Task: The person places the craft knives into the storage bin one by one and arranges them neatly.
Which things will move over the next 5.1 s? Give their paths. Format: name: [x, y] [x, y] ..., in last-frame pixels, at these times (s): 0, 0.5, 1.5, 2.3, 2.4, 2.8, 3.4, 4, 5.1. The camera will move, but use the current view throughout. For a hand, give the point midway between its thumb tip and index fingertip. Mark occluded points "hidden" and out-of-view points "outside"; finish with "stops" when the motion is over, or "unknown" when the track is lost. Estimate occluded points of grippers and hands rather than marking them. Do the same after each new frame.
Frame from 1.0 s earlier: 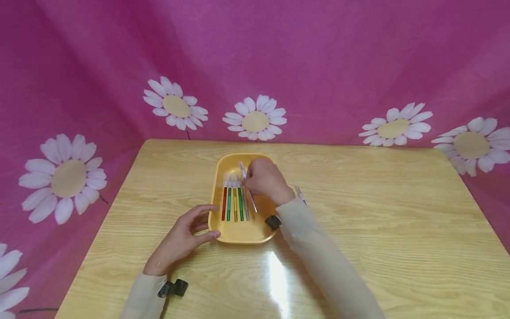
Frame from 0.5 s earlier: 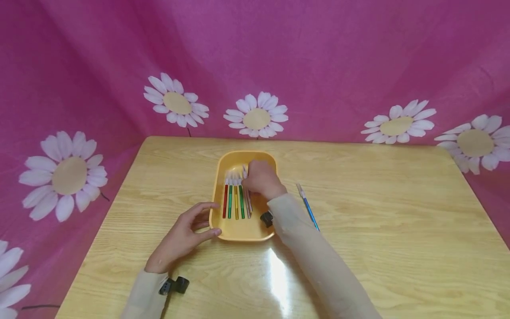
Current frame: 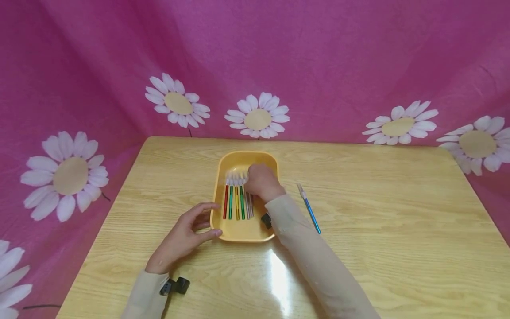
pale pink craft knife: [249, 195] [254, 196] [269, 195] stops
blue craft knife: [309, 209] [309, 209] [309, 209] [311, 210] [311, 211] [313, 210] [302, 197] [260, 182] [252, 195]
right hand: [254, 184] [260, 179] [310, 191] [313, 206] [313, 206] [313, 205] [303, 190] [265, 175] [253, 183]

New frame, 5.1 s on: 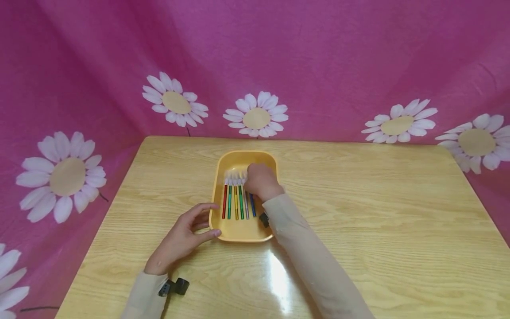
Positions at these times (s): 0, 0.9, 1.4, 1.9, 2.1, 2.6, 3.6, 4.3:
blue craft knife: [288, 213] [288, 213] [288, 213] [288, 213] [291, 213] [291, 213] [263, 183] [257, 195]
right hand: [252, 182] [262, 171] [289, 176] [289, 204] [292, 207] [295, 207] [268, 176] [254, 180]

